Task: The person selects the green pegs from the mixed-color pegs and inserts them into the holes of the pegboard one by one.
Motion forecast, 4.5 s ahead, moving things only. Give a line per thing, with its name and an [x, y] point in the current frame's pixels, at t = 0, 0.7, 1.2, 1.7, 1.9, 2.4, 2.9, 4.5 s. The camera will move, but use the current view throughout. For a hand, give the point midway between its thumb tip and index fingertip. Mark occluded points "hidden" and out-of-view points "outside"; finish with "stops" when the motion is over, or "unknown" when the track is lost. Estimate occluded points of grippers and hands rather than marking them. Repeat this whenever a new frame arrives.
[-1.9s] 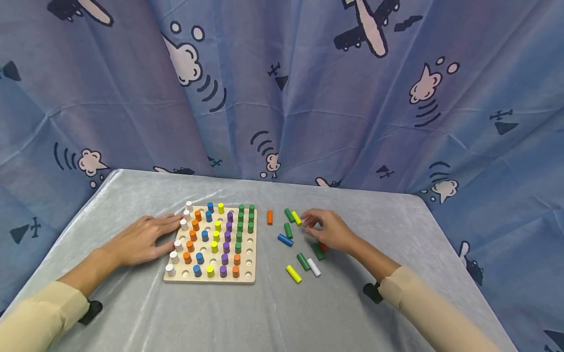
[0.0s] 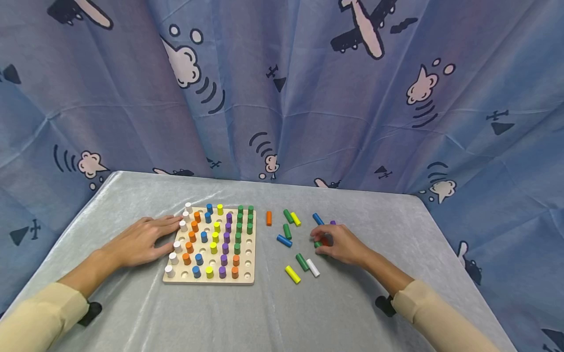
green wooden peg: [318, 247] [320, 245] [320, 235] [321, 237] [321, 238] [314, 236] [290, 230] [249, 237]
right hand: [322, 244] [323, 240] [325, 231] [326, 231] [327, 232] [321, 228] [297, 223] [257, 231]

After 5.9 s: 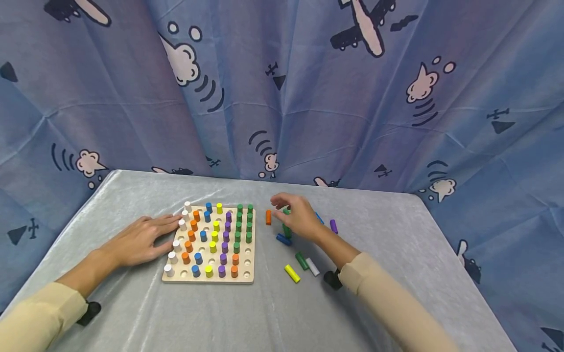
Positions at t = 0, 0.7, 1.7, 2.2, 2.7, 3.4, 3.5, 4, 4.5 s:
green wooden peg: [286, 212] [287, 213] [283, 211] [270, 226] [254, 243] [249, 247] stops
right hand: [280, 207] [292, 208] [289, 210] [276, 223] [263, 238] [257, 242] [257, 243] [256, 242] [263, 238]

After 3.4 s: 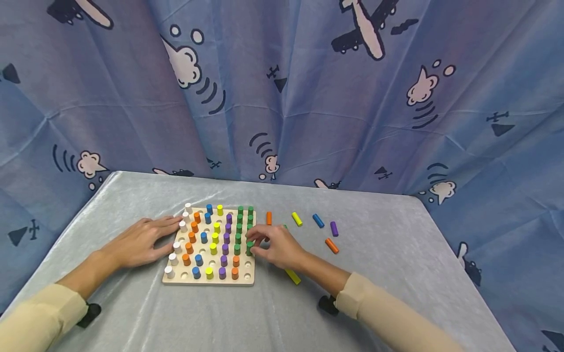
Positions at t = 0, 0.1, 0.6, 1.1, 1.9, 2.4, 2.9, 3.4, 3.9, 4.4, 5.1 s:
green wooden peg: [285, 228] [285, 228] [285, 228] [285, 228] [285, 228] [287, 232] [288, 232] [288, 232] [288, 231] [284, 233] [266, 245]
right hand: [258, 244] [257, 244] [257, 244] [263, 240] [297, 224] [293, 225] [294, 227] [294, 227] [295, 227] [289, 230] [271, 244]

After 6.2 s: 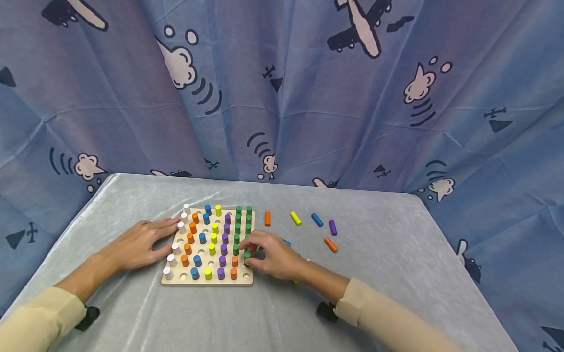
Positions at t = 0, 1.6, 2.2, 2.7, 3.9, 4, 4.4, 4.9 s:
green wooden peg: [301, 263] [301, 263] [301, 263] [301, 263] [289, 251] [285, 251] [269, 257] [252, 268]
right hand: [252, 257] [254, 259] [270, 246] [300, 245] [294, 244] [291, 243] [279, 249] [262, 261]

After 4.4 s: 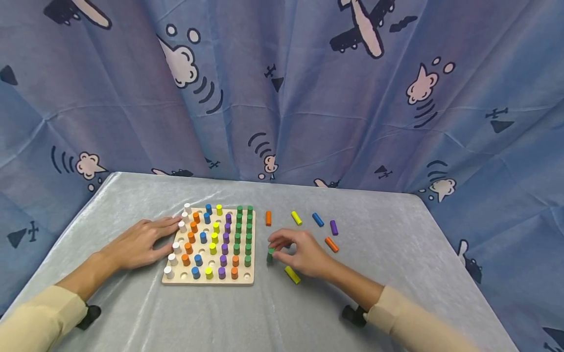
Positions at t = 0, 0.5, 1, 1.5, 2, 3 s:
green wooden peg: [270, 256] [253, 267] [248, 272] stops
right hand: [280, 248] [263, 260] [257, 264] [256, 266] [267, 255] unknown

